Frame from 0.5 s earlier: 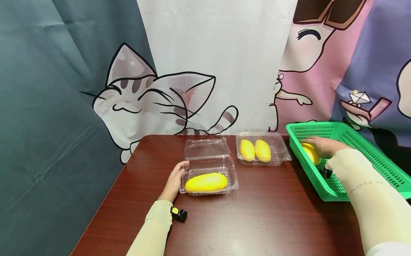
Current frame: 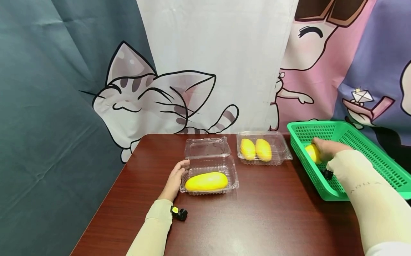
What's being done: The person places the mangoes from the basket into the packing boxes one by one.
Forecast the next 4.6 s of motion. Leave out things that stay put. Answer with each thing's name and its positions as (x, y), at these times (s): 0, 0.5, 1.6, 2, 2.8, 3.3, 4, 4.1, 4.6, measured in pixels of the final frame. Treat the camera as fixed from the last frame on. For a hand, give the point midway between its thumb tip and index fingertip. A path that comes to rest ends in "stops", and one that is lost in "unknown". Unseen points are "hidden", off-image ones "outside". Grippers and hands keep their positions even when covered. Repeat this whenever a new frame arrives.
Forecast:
yellow mango: (315, 154) (315, 154) (316, 136) (302, 128) (255, 132) (227, 142) (204, 163) (203, 164) (201, 169)
right hand: (318, 155) (322, 159) (320, 140) (305, 131) (255, 131) (226, 141) (204, 160) (204, 161) (202, 164)

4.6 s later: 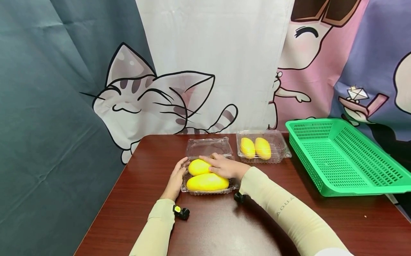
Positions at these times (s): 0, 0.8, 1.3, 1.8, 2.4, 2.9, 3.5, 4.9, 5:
yellow mango: (202, 168) (199, 170) (199, 170) (199, 170) (199, 170) (199, 170) (197, 155) (197, 146) (197, 146)
clear plastic clamshell box: (209, 171) (205, 173) (203, 173) (202, 168) (202, 171) (203, 175) (201, 160) (201, 154) (201, 153)
left hand: (185, 163) (177, 164) (175, 162) (170, 157) (167, 151) (169, 157) (174, 156) (178, 167) (179, 168)
right hand: (203, 163) (223, 146) (230, 149) (232, 144) (229, 138) (226, 143) (224, 148) (226, 159) (225, 162)

